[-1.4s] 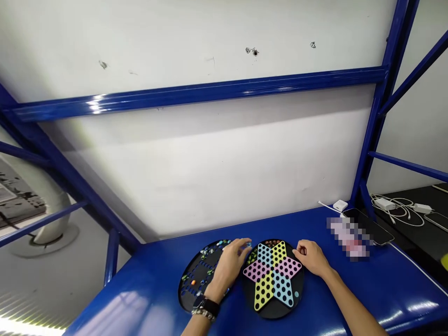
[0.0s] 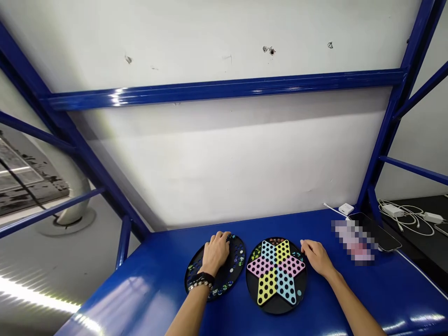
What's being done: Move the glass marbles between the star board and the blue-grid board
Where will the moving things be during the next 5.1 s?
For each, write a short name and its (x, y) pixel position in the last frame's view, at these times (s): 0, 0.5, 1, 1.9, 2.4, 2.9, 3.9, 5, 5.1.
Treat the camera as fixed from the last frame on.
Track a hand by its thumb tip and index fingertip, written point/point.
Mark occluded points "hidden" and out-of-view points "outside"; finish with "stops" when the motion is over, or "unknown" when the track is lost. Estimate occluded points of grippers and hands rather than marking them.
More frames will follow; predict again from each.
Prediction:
left hand: (227, 241)/(231, 234) (236, 238)/(239, 237) (239, 241)/(240, 243) (253, 237)/(259, 233) (203, 251)/(211, 242) (202, 252)/(211, 245) (184, 278)/(188, 269) (213, 288)/(214, 288) (220, 276)/(221, 276)

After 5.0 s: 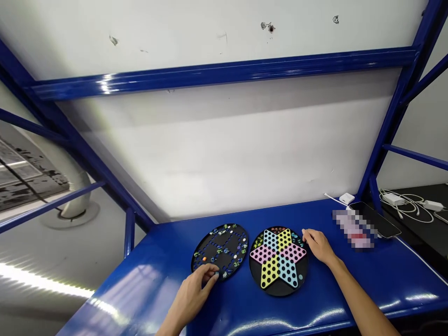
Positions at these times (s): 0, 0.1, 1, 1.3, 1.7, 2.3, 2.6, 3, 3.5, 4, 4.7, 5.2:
left hand: (217, 273)/(218, 273) (223, 263)/(224, 263) (273, 260)/(279, 253) (229, 266)/(229, 259) (220, 253)/(220, 240) (225, 248)/(228, 247) (227, 248)/(230, 248) (236, 252)/(241, 246) (242, 245)/(243, 245) (296, 265)/(301, 263) (319, 333)/(311, 323) (313, 259)/(312, 260)
right hand: (302, 229)/(307, 244) (302, 229)/(307, 244) (301, 232)/(311, 243) (301, 232)/(311, 243) (300, 238)/(307, 245) (301, 238)/(308, 246) (301, 238)/(308, 246) (301, 238)/(308, 246) (301, 238)/(308, 246) (300, 236)/(305, 244) (304, 231)/(306, 238) (302, 233)/(305, 241)

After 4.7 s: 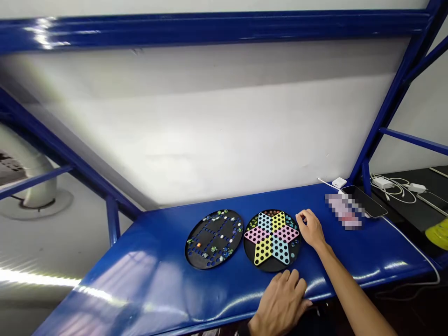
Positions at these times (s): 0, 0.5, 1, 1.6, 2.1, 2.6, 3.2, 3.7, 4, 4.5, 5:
left hand: (310, 305)/(303, 297) (306, 241)/(305, 242) (235, 242)/(237, 237) (227, 250)/(225, 250) (227, 242)/(226, 245) (296, 256)/(298, 251) (204, 227)/(208, 221) (206, 223)/(209, 220) (209, 223)/(212, 217) (213, 218)/(216, 220) (290, 249)/(294, 249)
right hand: (298, 215)/(299, 222) (296, 217)/(299, 225) (293, 221)/(296, 228) stops

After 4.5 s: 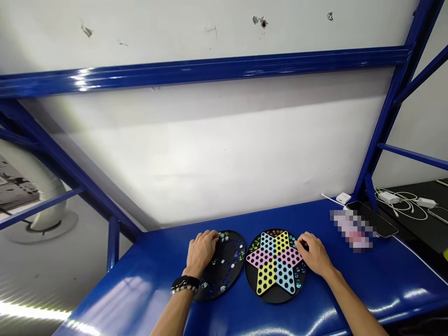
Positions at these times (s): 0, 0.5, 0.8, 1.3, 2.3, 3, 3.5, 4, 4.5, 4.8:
left hand: (215, 238)/(218, 239) (295, 272)/(300, 273) (288, 275)/(290, 277) (213, 269)/(216, 261) (221, 243)/(216, 241) (237, 235)/(237, 233) (235, 235)/(231, 235) (231, 233)/(229, 232) (229, 238)/(230, 242) (261, 268)/(263, 266)

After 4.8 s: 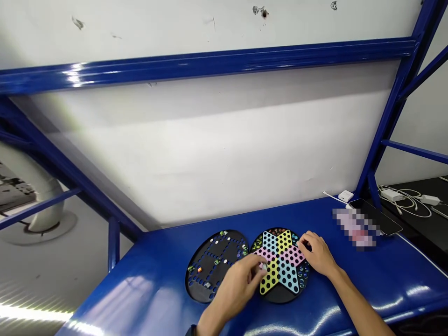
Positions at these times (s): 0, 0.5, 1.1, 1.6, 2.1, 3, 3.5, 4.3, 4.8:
left hand: (264, 267)/(266, 265) (302, 301)/(294, 282) (223, 236)/(228, 228) (224, 251)/(227, 253) (218, 280)/(220, 281) (228, 283)/(229, 289) (282, 289)/(283, 292) (202, 274)/(199, 264) (184, 283)/(194, 268)

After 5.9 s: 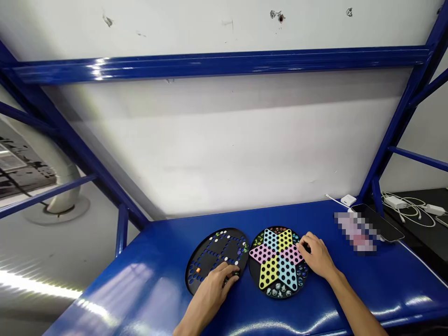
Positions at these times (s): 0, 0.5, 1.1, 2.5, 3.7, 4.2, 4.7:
round blue-grid game board: (217, 260) (217, 260) (217, 260) (217, 260) (217, 262) (205, 258) (276, 260)
left hand: (236, 274)/(241, 274) (258, 267)/(261, 262) (245, 251)/(248, 250) (253, 263)/(255, 265) (242, 269)/(246, 267) (214, 276)/(209, 287) (253, 237)/(250, 241)
right hand: (299, 243)/(303, 251) (299, 242)/(303, 251) (299, 242)/(302, 251) (299, 242)/(302, 251) (298, 242)/(302, 251) (299, 243)/(302, 251) (310, 234)/(303, 232)

